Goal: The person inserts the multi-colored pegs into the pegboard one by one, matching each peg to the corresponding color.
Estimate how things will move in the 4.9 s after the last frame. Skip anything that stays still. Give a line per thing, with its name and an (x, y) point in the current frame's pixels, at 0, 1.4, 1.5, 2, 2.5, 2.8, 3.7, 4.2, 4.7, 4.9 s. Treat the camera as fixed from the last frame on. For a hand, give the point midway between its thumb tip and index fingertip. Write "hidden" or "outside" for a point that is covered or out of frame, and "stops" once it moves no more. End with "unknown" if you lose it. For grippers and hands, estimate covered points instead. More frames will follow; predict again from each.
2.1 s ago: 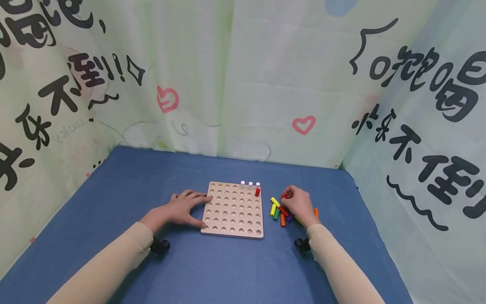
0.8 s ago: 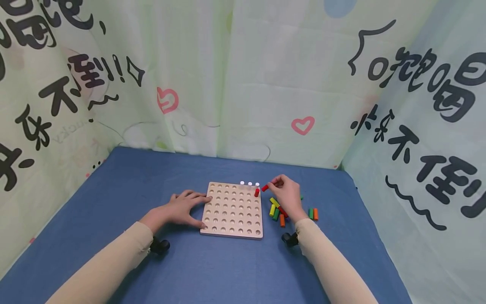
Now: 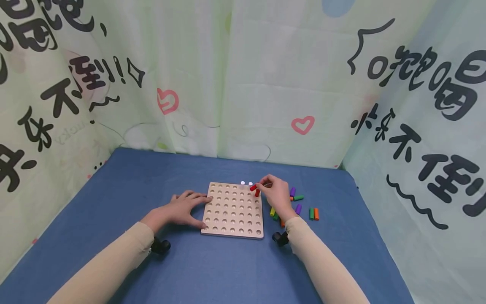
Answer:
right hand: (264, 184) (258, 189) (258, 189) (260, 190) (273, 190) (280, 192) (287, 206) (286, 203) (282, 198) (280, 197)

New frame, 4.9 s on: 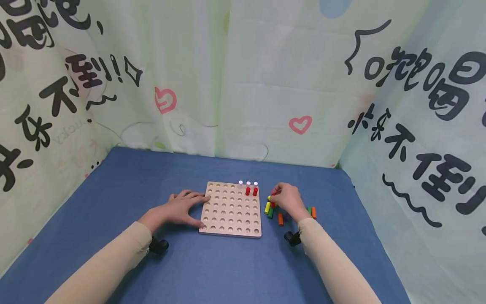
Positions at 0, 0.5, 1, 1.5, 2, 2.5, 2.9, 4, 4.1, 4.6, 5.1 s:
red peg: (273, 204) (258, 197) (246, 189) (242, 187) stops
right hand: (277, 196) (267, 190) (258, 185) (254, 184) (253, 185) (251, 187) (249, 188) (264, 188) (268, 190) (277, 197) (278, 197)

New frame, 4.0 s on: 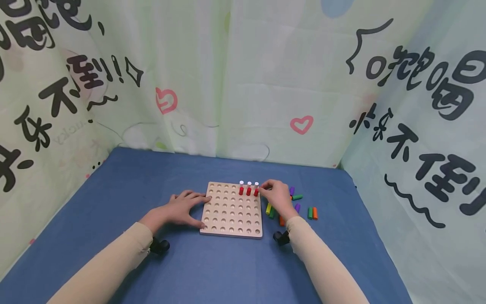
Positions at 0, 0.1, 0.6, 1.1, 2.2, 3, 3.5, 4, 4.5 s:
yellow peg: (271, 199) (271, 199) (271, 199) (274, 200) (261, 195) (258, 197) stops
right hand: (265, 188) (269, 191) (278, 197) (279, 197) (269, 191) (267, 195) (266, 195) (264, 196) (272, 200)

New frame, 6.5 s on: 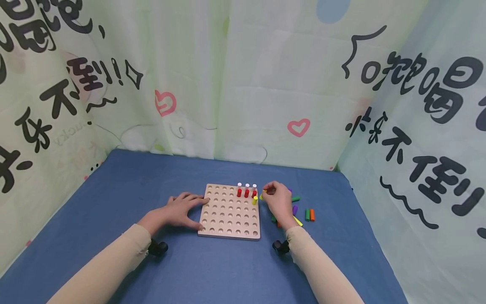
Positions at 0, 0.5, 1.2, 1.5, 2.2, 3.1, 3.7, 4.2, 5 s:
yellow peg: (262, 196) (258, 193) (249, 197) stops
right hand: (269, 190) (267, 188) (260, 192) (258, 194) (254, 198) (263, 196) (279, 202) (295, 209) (298, 219)

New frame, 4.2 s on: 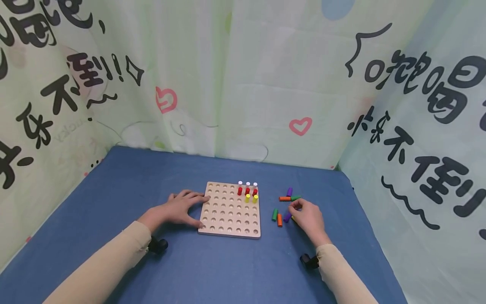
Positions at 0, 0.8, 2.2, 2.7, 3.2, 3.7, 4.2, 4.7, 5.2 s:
yellow peg: hidden (293, 218) (266, 199) (249, 195) (242, 198) (240, 198) stops
right hand: (295, 207) (298, 218) (276, 195) (261, 191) (253, 193) (251, 194) (249, 195) stops

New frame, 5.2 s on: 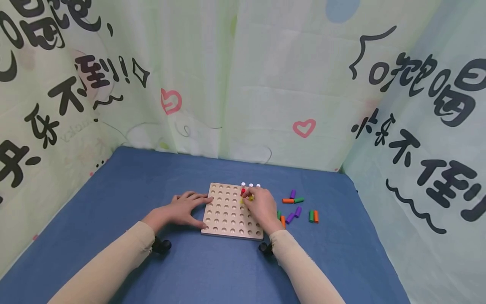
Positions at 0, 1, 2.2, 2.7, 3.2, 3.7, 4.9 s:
purple peg: (290, 218) hidden hidden (285, 213) (278, 207) (264, 204) (258, 209)
right hand: (250, 197) (278, 204) (290, 212) (291, 208) (284, 200) (274, 198) (265, 205)

